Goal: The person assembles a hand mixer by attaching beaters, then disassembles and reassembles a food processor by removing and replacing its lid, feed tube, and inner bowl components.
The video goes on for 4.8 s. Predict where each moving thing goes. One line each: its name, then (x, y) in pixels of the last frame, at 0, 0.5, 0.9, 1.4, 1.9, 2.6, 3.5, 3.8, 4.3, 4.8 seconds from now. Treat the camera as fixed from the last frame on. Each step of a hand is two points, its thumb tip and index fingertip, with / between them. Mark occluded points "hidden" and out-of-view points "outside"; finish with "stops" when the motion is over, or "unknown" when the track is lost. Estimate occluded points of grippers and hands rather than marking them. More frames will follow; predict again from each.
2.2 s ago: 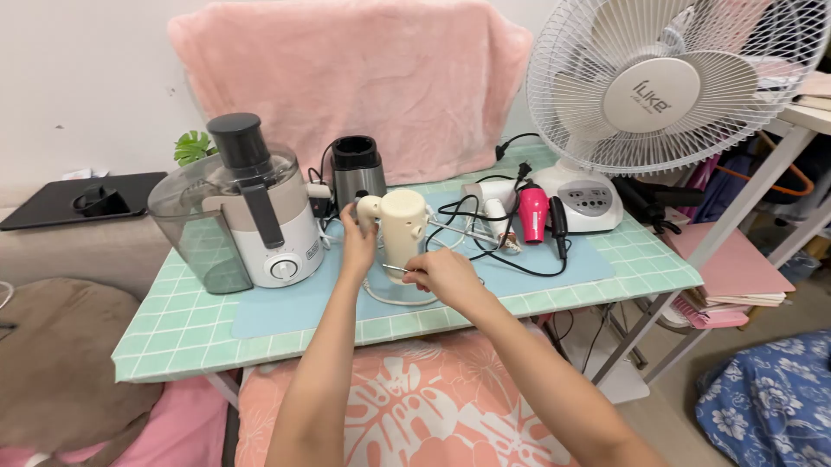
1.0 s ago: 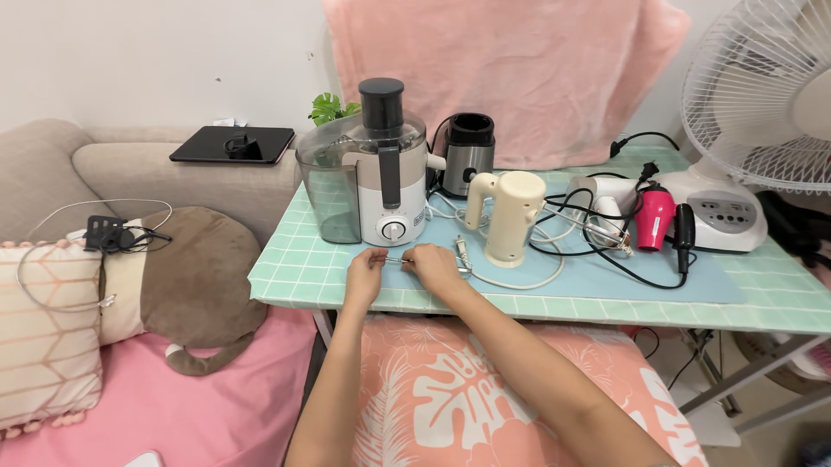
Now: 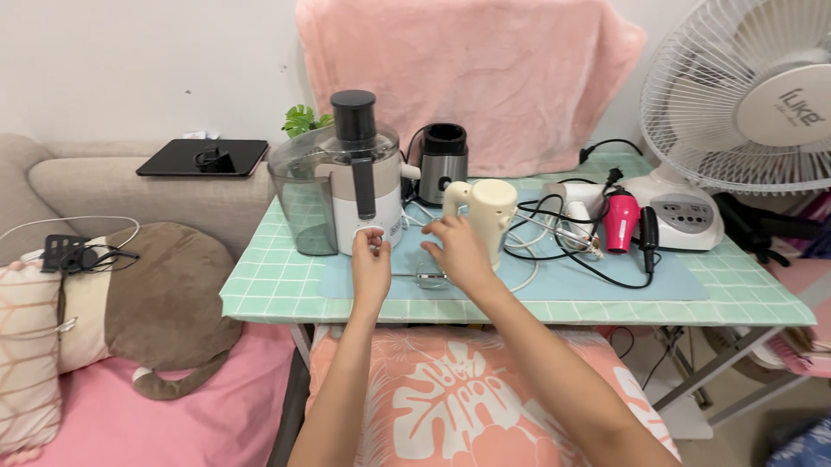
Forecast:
metal mixer beater: (553, 226) (548, 224) (544, 223) (544, 227) (544, 229) (550, 237) (554, 241) (552, 232) (567, 224) (528, 210)
left hand: (386, 243)/(379, 234) (458, 216)/(442, 194) (457, 207)/(439, 181) (456, 200)/(447, 179) (458, 200)/(450, 179) (465, 199)/(464, 171) (466, 199)/(467, 174) (459, 199)/(459, 174) (458, 198)/(454, 173) (442, 211)/(432, 181)
right hand: (424, 247)/(425, 234) (511, 218)/(514, 207) (535, 228)/(543, 217) (529, 234)/(540, 233) (537, 233)/(537, 230) (541, 240)/(542, 238) (548, 245)/(546, 247) (543, 237)/(541, 242) (556, 227)/(553, 233) (524, 214)/(518, 219)

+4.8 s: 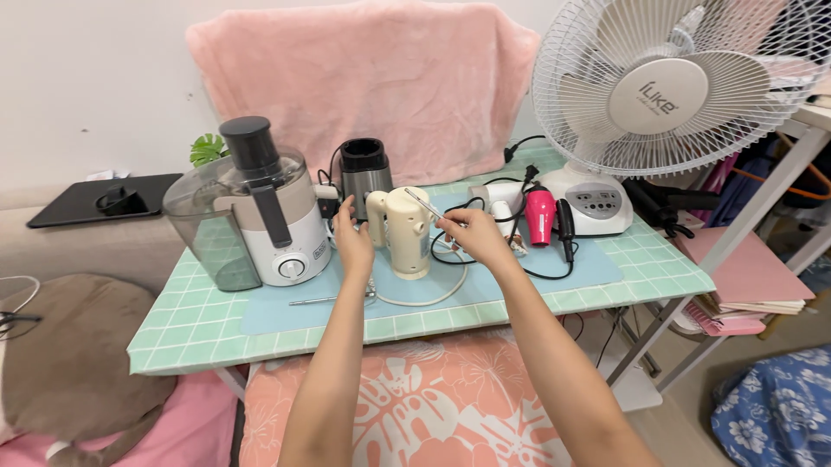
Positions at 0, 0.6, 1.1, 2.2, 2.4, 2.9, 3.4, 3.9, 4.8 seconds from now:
metal mixer beater: (443, 218) (375, 251) (331, 276) (325, 287) (329, 289) (373, 270) (448, 241) (463, 240) (457, 255)
left hand: (366, 227)/(352, 198) (318, 258)/(310, 235) (282, 296)/(282, 276) (293, 299)/(288, 281) (295, 297)/(291, 279) (324, 254)/(323, 244) (384, 208)/(362, 188) (382, 200)/(375, 189) (416, 237)/(388, 206)
right hand: (441, 223)/(438, 227) (371, 258)/(374, 260) (333, 282)/(334, 278) (339, 309)/(336, 299) (339, 307)/(338, 304) (375, 278)/(380, 279) (447, 248)/(452, 248) (462, 244)/(464, 240) (449, 247)/(447, 258)

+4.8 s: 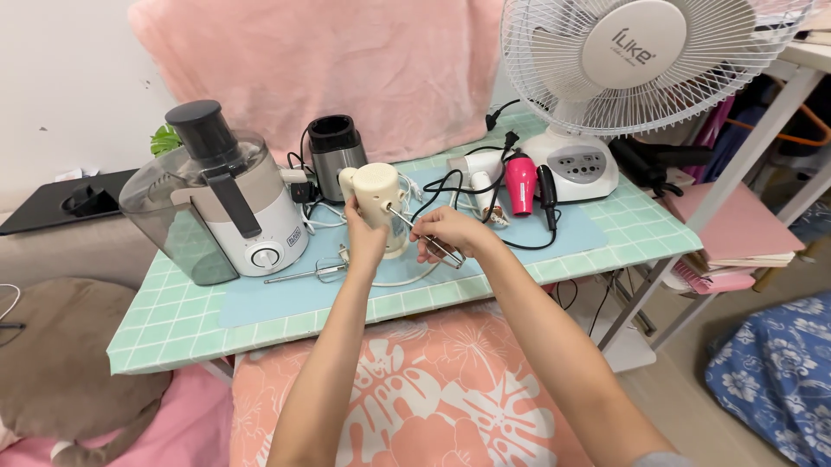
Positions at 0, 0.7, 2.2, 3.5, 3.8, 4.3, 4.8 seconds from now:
cream hand mixer: (378, 205) (370, 198) (363, 198) (359, 203) (359, 214) stops
metal mixer beater: (426, 237) (399, 245) (384, 236) (379, 238) (383, 246) stops
left hand: (386, 222)/(355, 192) (397, 216)/(347, 183) (379, 216)/(349, 193) (382, 229)/(341, 191) (356, 249)/(319, 208) (301, 279)/(263, 241) (270, 305)/(240, 267)
right hand: (416, 230)/(416, 241) (386, 229)/(385, 239) (373, 215)/(373, 223) (400, 221)/(375, 232) (387, 233)/(382, 240) (351, 248)/(343, 250) (310, 264)/(310, 259)

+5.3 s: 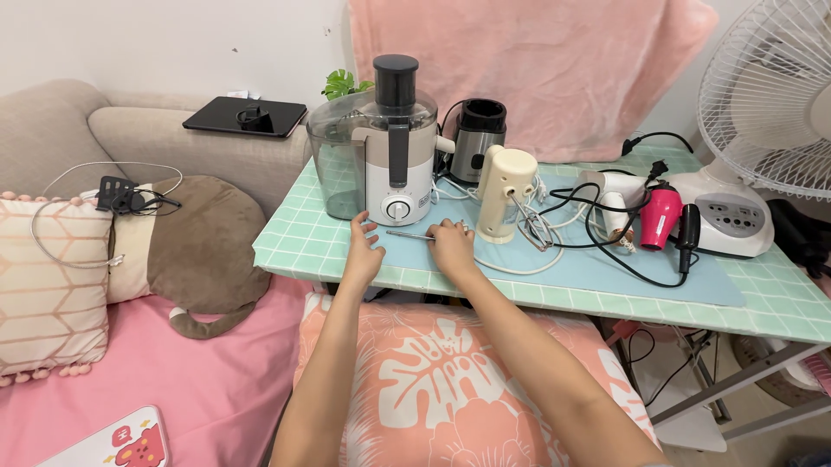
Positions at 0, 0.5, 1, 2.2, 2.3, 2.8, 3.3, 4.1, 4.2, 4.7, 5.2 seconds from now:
metal mixer beater: (423, 237) (434, 224) (530, 176) (551, 231) (552, 231) (553, 228) (551, 227) (548, 220) stops
left hand: (381, 251)/(365, 213) (401, 239)/(389, 201) (466, 218)/(456, 186) (517, 214)/(484, 179) stops
right hand: (432, 244)/(430, 238) (429, 226)/(435, 226) (524, 178)/(524, 180) (539, 219)/(533, 228) (540, 219)/(533, 227) (541, 217)/(531, 225) (538, 215)/(529, 223) (527, 200)/(530, 210) (525, 200)/(528, 210) (520, 195)/(525, 205) (527, 195)/(523, 209)

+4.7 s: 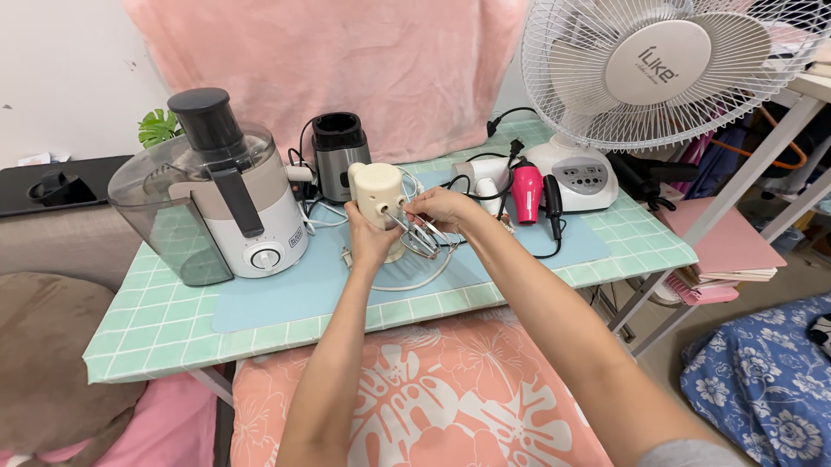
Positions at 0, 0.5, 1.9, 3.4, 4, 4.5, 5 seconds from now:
cream hand mixer: (379, 200) (381, 203) (383, 205) (417, 115) (434, 117) (434, 127) (440, 130)
metal mixer beater: (428, 226) (428, 229) (446, 219) (476, 106) (487, 108) (481, 118) (486, 125)
metal mixer beater: (412, 233) (414, 241) (437, 231) (475, 114) (485, 115) (480, 124) (486, 131)
left hand: (406, 225)/(365, 203) (408, 229)/(366, 203) (407, 244)/(369, 212) (442, 152)/(405, 136) (455, 144)/(420, 129) (453, 153)/(417, 143) (453, 158)/(424, 140)
right hand: (404, 207)/(411, 216) (409, 205)/(410, 221) (408, 248)/(405, 216) (449, 136)/(441, 126) (456, 149)/(451, 134) (453, 152)/(444, 142) (455, 153)/(448, 144)

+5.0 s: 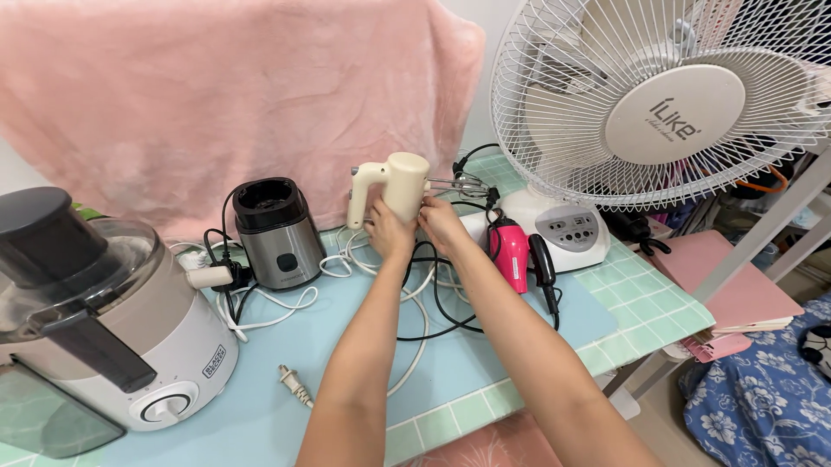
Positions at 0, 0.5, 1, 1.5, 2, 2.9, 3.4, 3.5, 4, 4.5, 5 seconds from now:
cream hand mixer: (400, 189) (403, 193) (402, 194) (408, 200) (409, 217) stops
metal mixer beater: (457, 182) (458, 185) (459, 186) (465, 189) (474, 201) stops
metal mixer beater: (457, 189) (458, 193) (459, 194) (464, 198) (476, 213) stops
left hand: (419, 219)/(380, 200) (417, 233)/(378, 200) (413, 231)/(376, 202) (400, 240)/(372, 209) (357, 275)/(314, 236) (201, 402)/(127, 350) (118, 429)/(28, 385) (93, 433)/(6, 392) outside outside outside
right hand: (420, 212)/(410, 199) (424, 207)/(427, 194) (426, 209)/(430, 198) (433, 213)/(435, 198) (397, 246)/(399, 232) (302, 303)/(306, 279) (262, 304)/(266, 278) (255, 302)/(258, 278) (180, 300)/(180, 271) (146, 297)/(152, 265) outside/(64, 191)

